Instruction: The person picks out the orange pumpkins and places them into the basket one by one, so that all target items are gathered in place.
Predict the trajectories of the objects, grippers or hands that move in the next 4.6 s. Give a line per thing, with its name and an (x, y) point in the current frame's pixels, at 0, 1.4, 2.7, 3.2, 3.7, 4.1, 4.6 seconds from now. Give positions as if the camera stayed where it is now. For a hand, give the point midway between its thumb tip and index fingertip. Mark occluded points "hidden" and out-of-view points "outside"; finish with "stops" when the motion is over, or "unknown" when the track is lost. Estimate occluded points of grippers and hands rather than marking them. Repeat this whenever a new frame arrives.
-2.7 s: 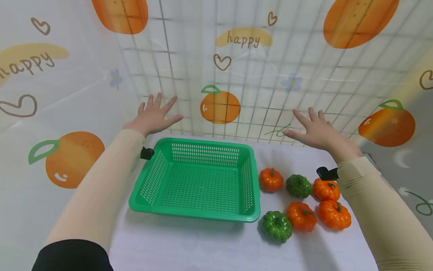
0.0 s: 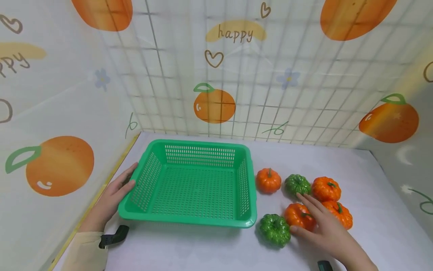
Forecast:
orange toy pumpkin: (299, 217) (301, 211) (262, 166) (242, 164) (222, 162) (206, 165) (183, 176)
right hand: (291, 208) (296, 210) (257, 165) (237, 165) (217, 164) (202, 166) (181, 177)

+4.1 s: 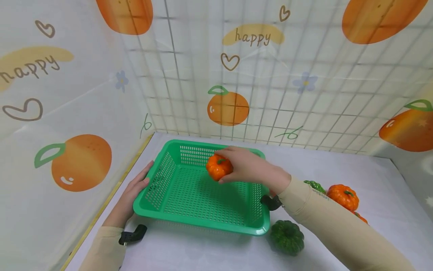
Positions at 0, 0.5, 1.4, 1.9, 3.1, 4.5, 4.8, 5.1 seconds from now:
orange toy pumpkin: (219, 167) (196, 177) (179, 191) (178, 195) (175, 201) stops
right hand: (215, 168) (194, 178) (177, 192) (178, 195) (174, 194) (245, 161) (264, 162) (275, 163)

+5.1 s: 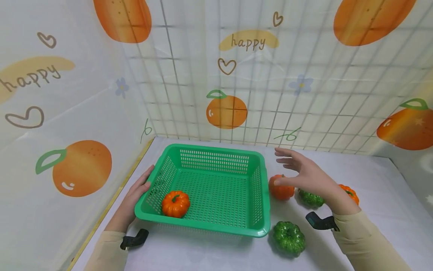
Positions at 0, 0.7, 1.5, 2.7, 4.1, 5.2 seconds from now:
orange toy pumpkin: (281, 187) (281, 187) (281, 187) (280, 186) (276, 158) (229, 156)
right hand: (273, 164) (283, 173) (278, 179) (276, 184) (271, 157) (224, 156)

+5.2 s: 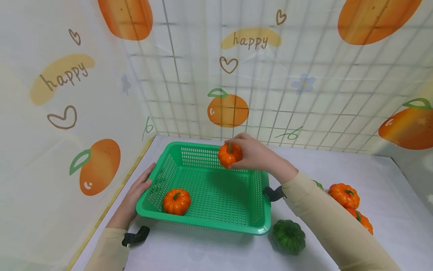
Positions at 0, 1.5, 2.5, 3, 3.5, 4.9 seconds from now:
orange toy pumpkin: (230, 155) (189, 171) (186, 175) stops
right hand: (225, 155) (185, 172) (183, 173) (185, 168) (191, 159) (261, 167)

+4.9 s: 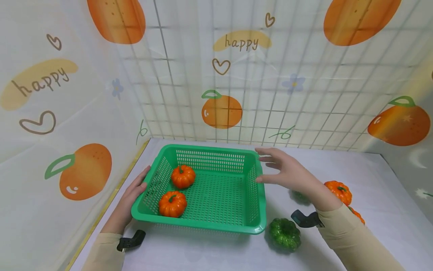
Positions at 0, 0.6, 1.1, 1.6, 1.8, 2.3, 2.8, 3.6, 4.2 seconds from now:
right hand: (255, 164) (291, 180) (319, 191) (350, 201) (357, 204) (353, 212) (350, 215) (347, 217) (353, 212)

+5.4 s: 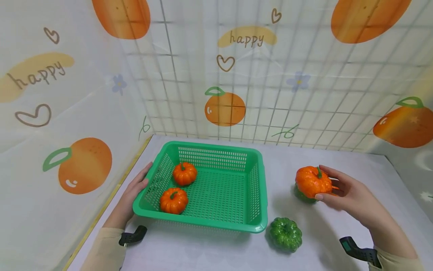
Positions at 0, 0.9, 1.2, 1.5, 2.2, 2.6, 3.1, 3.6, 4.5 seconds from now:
orange toy pumpkin: (313, 182) (270, 172) (254, 175) (241, 179) (221, 191) (215, 195) (216, 199) (216, 201) (216, 203)
right hand: (315, 180) (271, 170) (254, 172) (240, 177) (220, 190) (214, 194) (215, 197) stops

